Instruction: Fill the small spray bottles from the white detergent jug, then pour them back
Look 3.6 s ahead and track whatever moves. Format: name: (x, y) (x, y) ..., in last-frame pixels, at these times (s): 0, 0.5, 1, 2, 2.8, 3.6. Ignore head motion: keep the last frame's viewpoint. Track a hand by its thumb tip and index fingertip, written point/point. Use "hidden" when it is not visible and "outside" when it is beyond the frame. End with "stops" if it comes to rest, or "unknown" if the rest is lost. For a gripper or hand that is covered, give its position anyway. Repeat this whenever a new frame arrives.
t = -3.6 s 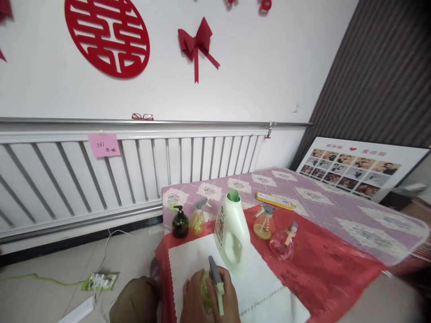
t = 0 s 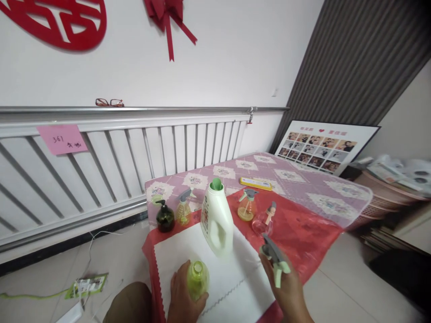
yellow-green spray bottle body: (197, 280) (197, 280) (197, 279) (198, 275) (191, 250) (191, 251)
grey and green spray trigger head: (275, 257) (250, 271) (241, 268) stops
white detergent jug: (217, 221) (217, 221) (217, 221) (236, 226) (255, 274) (245, 269)
left hand: (197, 290)/(187, 264) (196, 291)/(186, 265) (197, 291)/(187, 264) (199, 291)/(187, 260) (195, 263)/(183, 239) (195, 265)/(183, 238)
right hand: (263, 255)/(264, 250) (254, 263)/(244, 256) (249, 254)/(244, 247) (247, 220)/(251, 226) (250, 253)/(254, 256) (233, 245)/(241, 243)

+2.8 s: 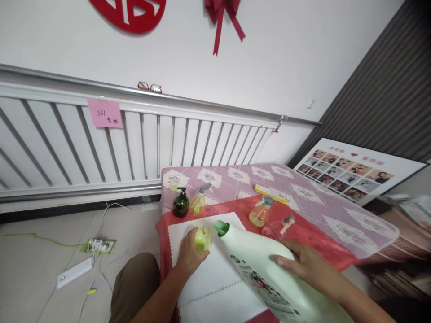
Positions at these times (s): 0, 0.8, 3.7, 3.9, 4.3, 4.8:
white detergent jug: (276, 274) (266, 266) (266, 254) stops
right hand: (272, 254)/(273, 258) (255, 243)/(260, 244) (248, 233)/(258, 235) stops

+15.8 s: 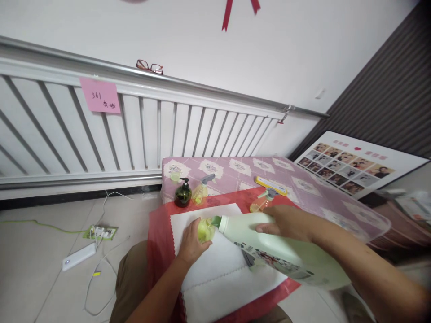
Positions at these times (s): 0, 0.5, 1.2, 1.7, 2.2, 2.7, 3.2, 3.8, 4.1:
yellow-green spray bottle body: (205, 231) (206, 230) (205, 232) (204, 233) (203, 233) (202, 233) (215, 251) stops
grey and green spray trigger head: (249, 259) (249, 259) (249, 259) (249, 259) (250, 258) (259, 251) (278, 240) (268, 233) (251, 226)
white detergent jug: (280, 249) (277, 257) (243, 200) (241, 205) stops
left hand: (207, 242)/(200, 218) (207, 241)/(199, 218) (205, 241)/(199, 219) (205, 240)/(198, 219) (205, 240)/(198, 219) (205, 239)/(197, 219) (215, 261)/(209, 233) (214, 266)/(208, 237) (215, 266)/(209, 237)
right hand: (257, 226)/(263, 224) (267, 238)/(266, 234) (248, 202)/(251, 200) (257, 227)/(254, 224) (256, 254)/(247, 252) (260, 254)/(256, 239) (274, 235)/(266, 231) (260, 230)/(259, 224) (246, 228)/(244, 223)

